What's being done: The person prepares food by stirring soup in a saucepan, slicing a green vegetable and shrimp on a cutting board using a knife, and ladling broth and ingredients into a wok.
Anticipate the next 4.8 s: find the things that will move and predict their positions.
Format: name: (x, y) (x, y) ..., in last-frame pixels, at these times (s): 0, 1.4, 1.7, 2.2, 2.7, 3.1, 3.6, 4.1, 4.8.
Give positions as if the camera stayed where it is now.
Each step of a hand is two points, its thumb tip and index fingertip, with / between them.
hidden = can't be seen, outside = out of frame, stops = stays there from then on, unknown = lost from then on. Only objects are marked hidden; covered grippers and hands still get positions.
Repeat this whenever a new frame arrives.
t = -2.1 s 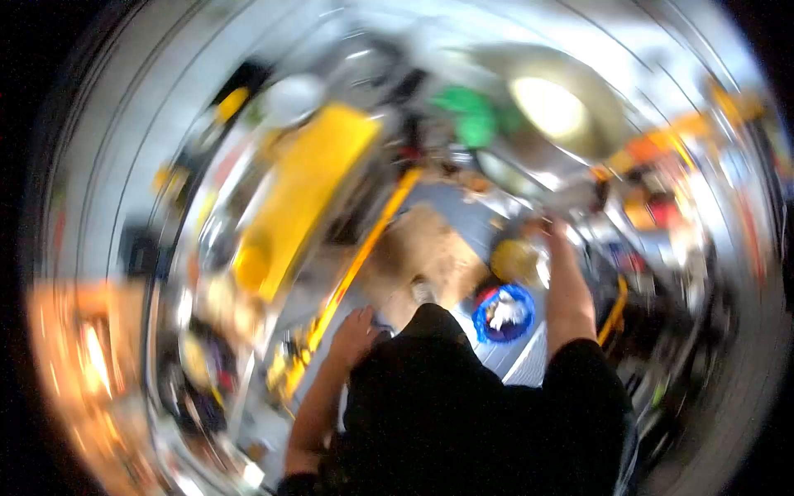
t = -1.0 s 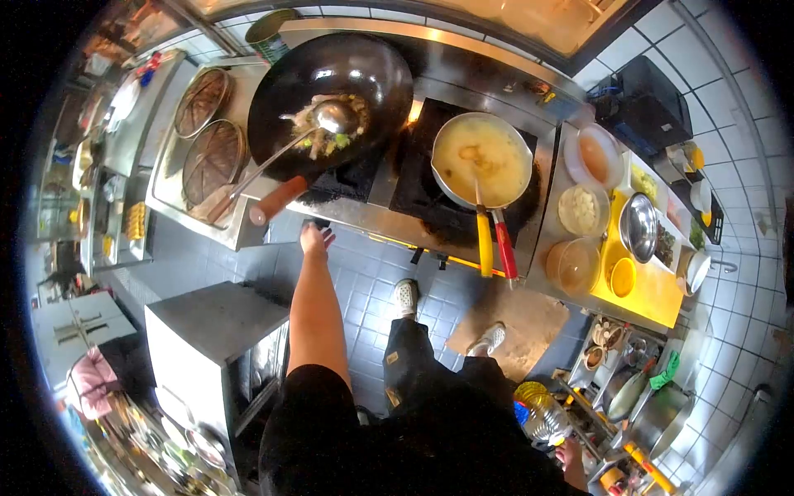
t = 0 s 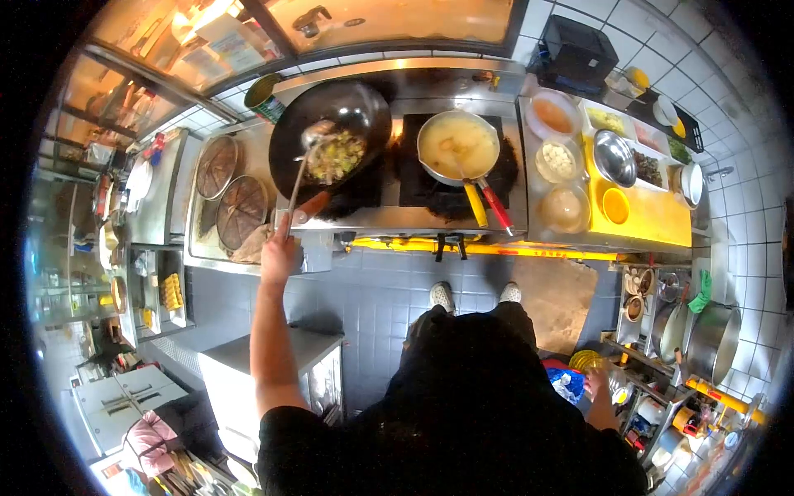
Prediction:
white plastic bowl: (692, 184) (692, 184) (694, 181) (675, 211) (658, 218) stops
round tub of brown sauce: (679, 181) (679, 181) (679, 181) (679, 181) (683, 187) (687, 187) (689, 188) (685, 198) (685, 198)
stainless steel bowl: (615, 157) (615, 157) (615, 157) (615, 157) (615, 157) (615, 157) (615, 157) (615, 157) (659, 167)
left hand: (291, 238)/(284, 212) (337, 303)/(314, 297) (571, 260)/(580, 237) (622, 255)/(630, 233) (635, 244)/(643, 225) (624, 261)/(628, 241) (627, 249)/(632, 234) (629, 246)/(635, 229) (659, 197)/(660, 194)
right hand: (593, 366)/(589, 369) (650, 268)/(653, 267) (692, 203)/(697, 199) (679, 233)/(680, 224) (685, 197)/(683, 190) (684, 203)/(685, 197) (687, 198)/(689, 192) (679, 209)/(681, 202) (694, 242)/(690, 238)

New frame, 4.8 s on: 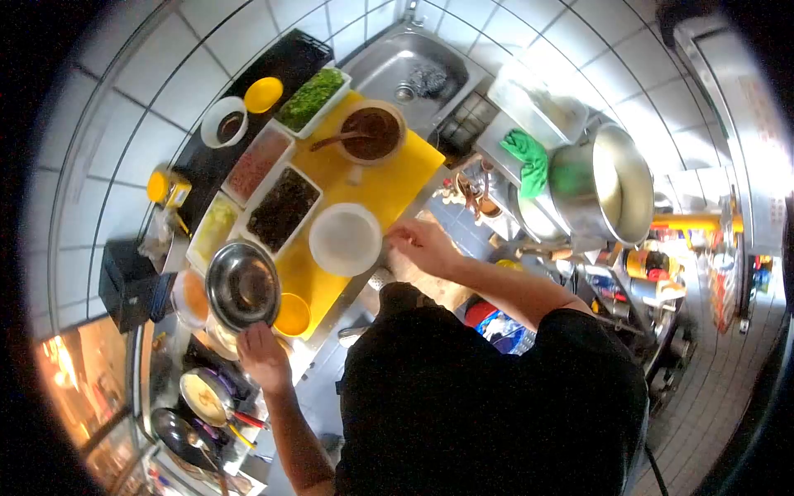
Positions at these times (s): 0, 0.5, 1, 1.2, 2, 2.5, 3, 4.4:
stainless steel bowl: (242, 285) (447, 189) (473, 235) (401, 251) outside outside outside hidden
left hand: (270, 331)/(267, 327) (399, 272)/(407, 248) (342, 346)/(338, 332) (326, 378)/(316, 365) outside outside outside outside
right hand: (393, 242)/(389, 233) (461, 220)/(458, 213) (482, 262)/(477, 258) (427, 286)/(424, 265) (338, 495)/(322, 486) outside/(315, 495) outside outside

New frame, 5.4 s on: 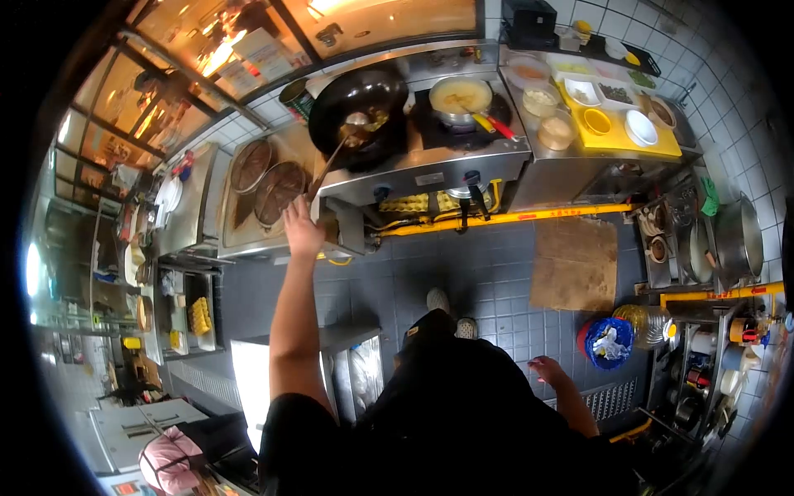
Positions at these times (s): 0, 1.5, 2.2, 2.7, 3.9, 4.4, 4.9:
long steel wok ladle: (334, 155) (343, 128) (342, 139) stops
yellow-handled ladle: (474, 115) (474, 115) (474, 115) (474, 115) (460, 109) stops
left hand: (317, 222)/(300, 196) (321, 148)/(321, 141) (327, 183)/(320, 180) (436, 157)/(418, 145) (455, 98)/(449, 105) stops
right hand: (528, 366)/(529, 363) (538, 278)/(540, 280) (543, 257)/(546, 257) (584, 239)/(583, 241) (599, 244)/(595, 245) (600, 238)/(602, 241) (610, 238)/(609, 241)

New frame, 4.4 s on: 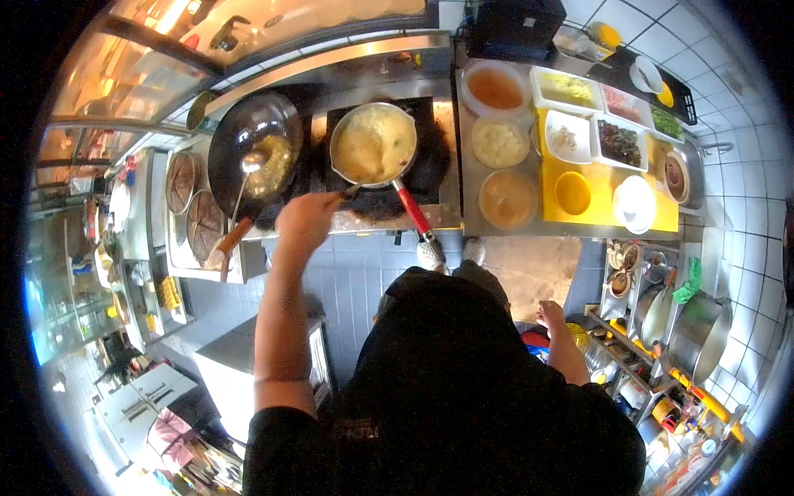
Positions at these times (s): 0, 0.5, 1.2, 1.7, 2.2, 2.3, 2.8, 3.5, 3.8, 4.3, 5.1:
yellow-handled ladle: (350, 190) (351, 190) (409, 190) (401, 182) (430, 188) (438, 189) (380, 181) (350, 214) (392, 212) (384, 172) (383, 210)
left hand: (334, 192)/(333, 193) (335, 193)/(334, 194) (441, 241)/(442, 225) (427, 200)/(423, 192) (463, 216)/(460, 204) (463, 215)/(461, 202) (401, 203)/(394, 189) (353, 255)/(347, 242) (403, 256)/(405, 242) (401, 209)/(400, 201) (408, 263)/(409, 246)
right hand: (537, 302)/(538, 306) (548, 306)/(546, 307) (563, 289)/(562, 291) (598, 287)/(597, 286) (603, 279)/(602, 282) (603, 279)/(603, 284) (588, 288)/(587, 288) (580, 282)/(579, 286) (576, 288)/(576, 290) (572, 295)/(571, 295) (673, 250)/(674, 256)

